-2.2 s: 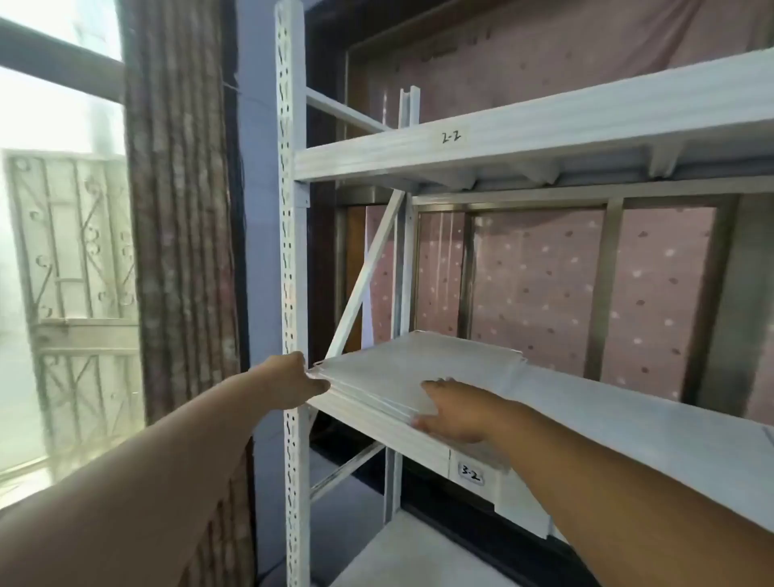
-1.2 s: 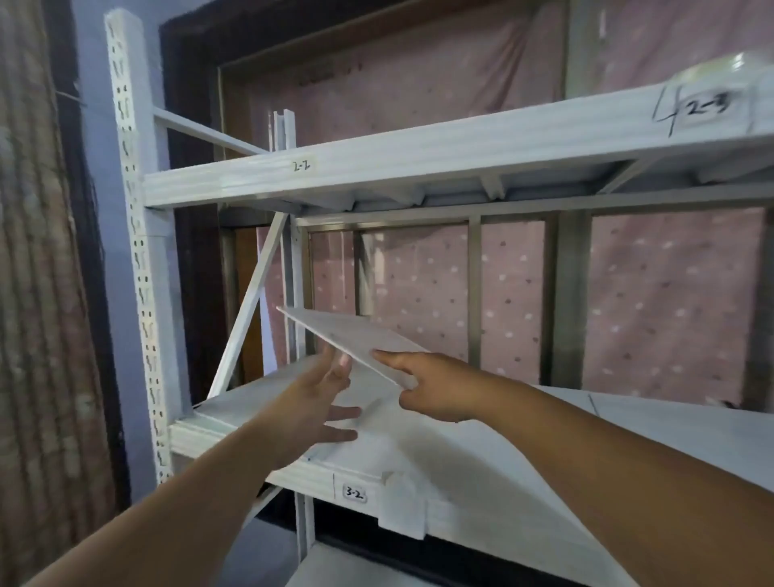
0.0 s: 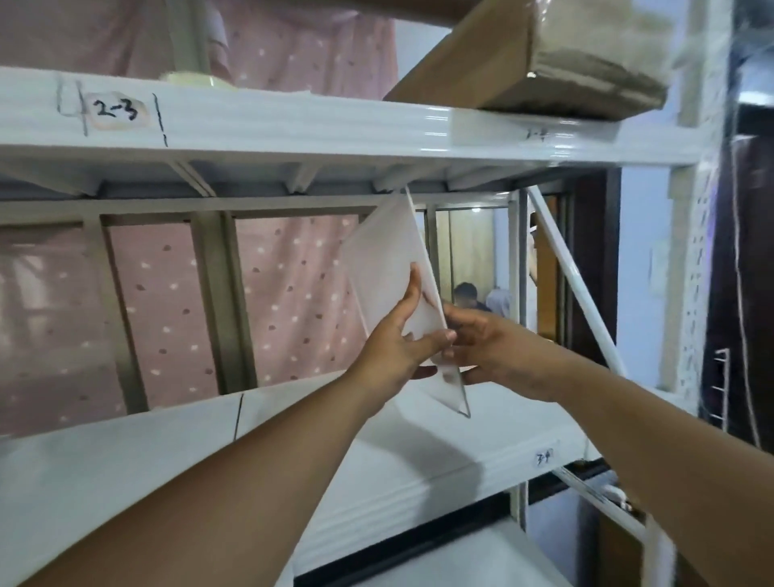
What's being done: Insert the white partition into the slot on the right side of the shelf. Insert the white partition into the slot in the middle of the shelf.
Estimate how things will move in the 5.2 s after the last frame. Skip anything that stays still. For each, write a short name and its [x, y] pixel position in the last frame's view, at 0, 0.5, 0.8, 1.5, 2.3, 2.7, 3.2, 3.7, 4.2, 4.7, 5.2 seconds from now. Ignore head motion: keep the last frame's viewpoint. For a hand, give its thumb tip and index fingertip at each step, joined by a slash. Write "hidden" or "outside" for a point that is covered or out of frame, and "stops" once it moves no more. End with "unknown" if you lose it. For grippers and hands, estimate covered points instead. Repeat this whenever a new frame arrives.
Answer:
translucent white partition panel: [402, 290] [580, 289] [624, 291] [634, 291] [630, 294] [636, 297] [611, 297] [425, 334] stops
left hand: [454, 330]/[414, 265] [575, 336]/[539, 267] [604, 340]/[574, 271] [603, 330]/[578, 267] [605, 344]/[579, 282] [609, 363]/[586, 300] [602, 369]/[576, 321] [462, 397]/[442, 366] [300, 386]/[289, 359] [48, 422]/[35, 400] outside
right hand: [437, 352]/[418, 314] [564, 359]/[540, 317] [589, 355]/[572, 316] [594, 350]/[579, 313] [604, 370]/[583, 319] [605, 384]/[589, 332] [596, 377]/[581, 363] [587, 390]/[615, 404] [424, 365]/[453, 363] [204, 384]/[239, 369] outside

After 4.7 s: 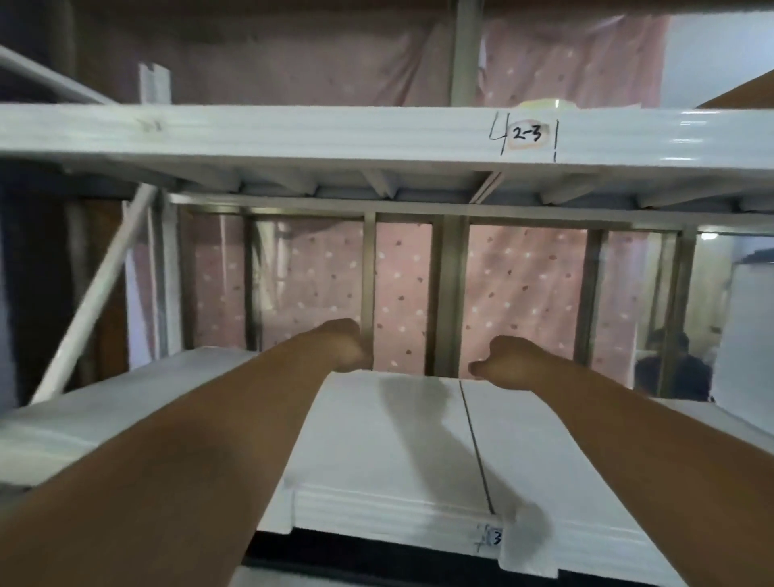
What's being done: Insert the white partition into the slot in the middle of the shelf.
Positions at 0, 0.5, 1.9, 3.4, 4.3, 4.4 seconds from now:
translucent white partition panel: [139, 393] [139, 393] [125, 309] [522, 338] [531, 334] [535, 333]
left hand: [372, 359]/[357, 341] [134, 386]/[114, 378] [171, 296]/[172, 318] [545, 398]/[524, 323] [550, 401]/[529, 324] [551, 402]/[533, 324]
right hand: [470, 363]/[490, 359] [261, 382]/[288, 373] [180, 331]/[184, 302] [512, 408]/[513, 350] [522, 414]/[519, 355] [526, 413]/[522, 358]

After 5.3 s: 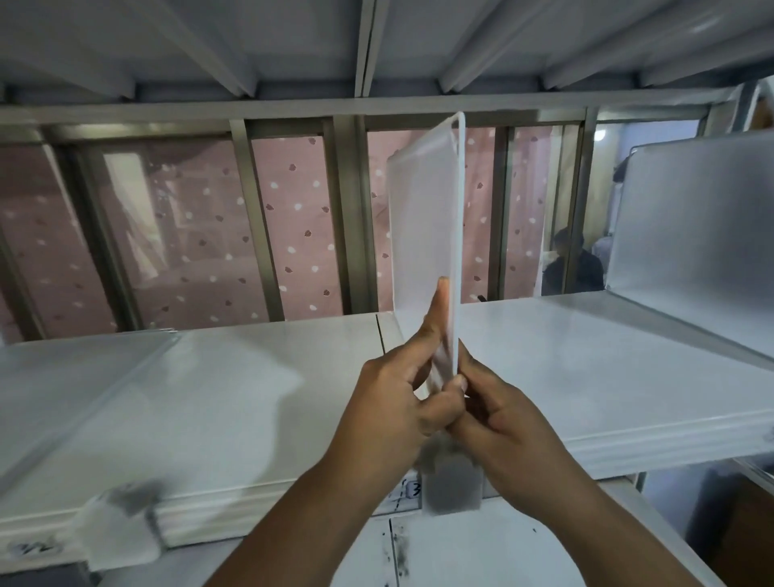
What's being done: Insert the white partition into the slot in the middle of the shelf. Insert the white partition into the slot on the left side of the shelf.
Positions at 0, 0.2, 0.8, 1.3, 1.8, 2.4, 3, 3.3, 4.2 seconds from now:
translucent white partition panel: [426, 248] [427, 250] [396, 285] stops
translucent white partition panel: [60, 387] [60, 387] [60, 387] [60, 387] [60, 387] outside [152, 259] [162, 253] [166, 255]
left hand: [457, 382]/[444, 296] [458, 382]/[441, 295] [250, 359]/[234, 291] outside outside outside [32, 365]/[61, 342] [56, 379]/[85, 344] [77, 410]/[83, 321]
right hand: [442, 397]/[419, 344] [444, 397]/[427, 339] [254, 354]/[258, 266] outside/[21, 407] outside outside [19, 402]/[25, 317] [14, 420]/outside [60, 437]/[53, 355]

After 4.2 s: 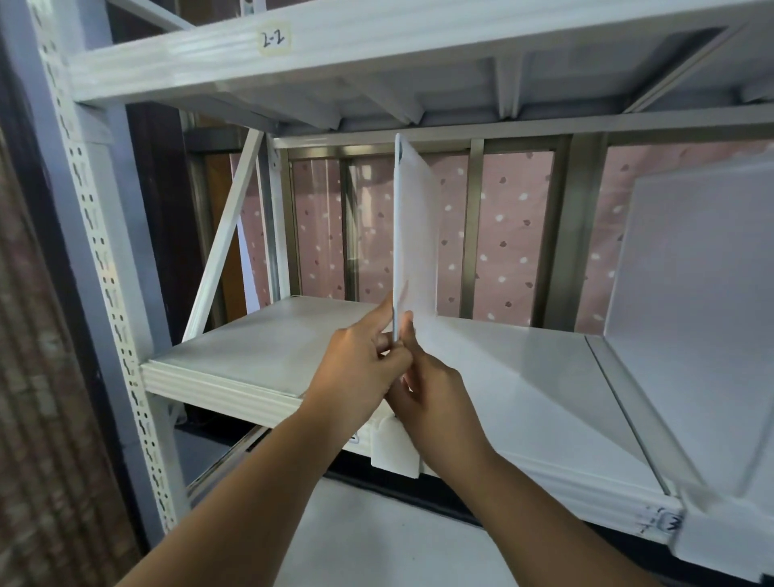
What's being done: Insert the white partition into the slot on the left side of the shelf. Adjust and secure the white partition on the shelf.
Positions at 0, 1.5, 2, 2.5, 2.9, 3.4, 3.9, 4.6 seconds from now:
translucent white partition panel: [695, 303] [695, 303] [695, 303] [695, 303] [695, 303] [695, 303] [695, 303] [718, 293]
translucent white partition panel: [416, 248] [427, 259] [412, 247] [380, 249] [369, 247] [364, 263] stops
white plastic slot clip: [394, 444] [396, 440] [379, 437] [345, 428] [326, 424] [329, 427] [329, 427] hidden
left hand: [399, 349]/[418, 287] [404, 460]/[420, 443] [382, 452]/[397, 433] [349, 442]/[369, 429] [331, 434]/[354, 422] [396, 459]/[434, 455] [601, 499]/[724, 559] [619, 505]/[704, 534]
right hand: [388, 364]/[400, 307] [408, 444]/[407, 391] [387, 434]/[416, 428] [352, 429]/[404, 421] [331, 416]/[381, 414] [435, 459]/[423, 425] outside [737, 545]/[723, 451]

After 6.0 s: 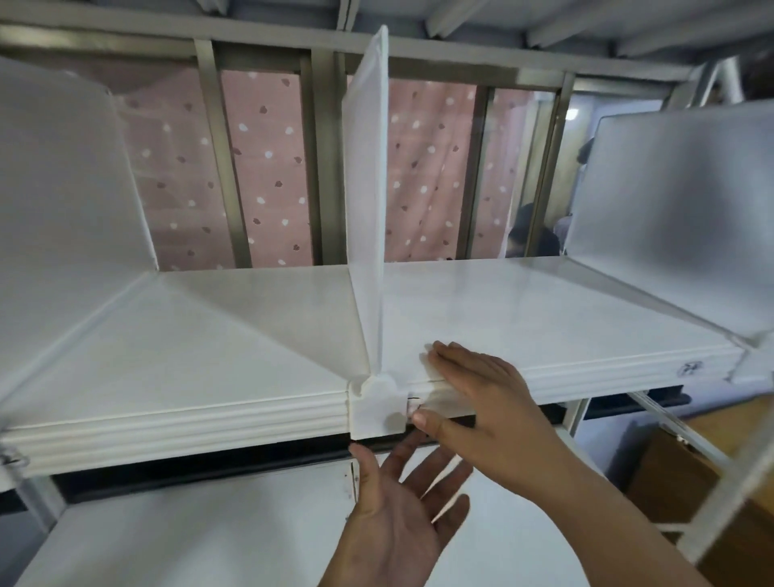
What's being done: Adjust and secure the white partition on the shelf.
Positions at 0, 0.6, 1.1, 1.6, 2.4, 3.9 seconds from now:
translucent white partition panel: [677, 212] [677, 212] [677, 212] [677, 212] [668, 203] [641, 213]
white plastic slot clip: [752, 358] [752, 358] [752, 358] [734, 361] [723, 363] [698, 365]
left hand: [381, 443]/[438, 439] [591, 382]/[614, 419] [686, 344]/[712, 376] [725, 343]/[719, 352] [720, 352]/[695, 354] [664, 382]/[671, 414]
right hand: [415, 415]/[422, 351] [668, 387]/[643, 371] outside [763, 357]/[734, 332] [748, 352]/[733, 325] [713, 354]/[760, 380]

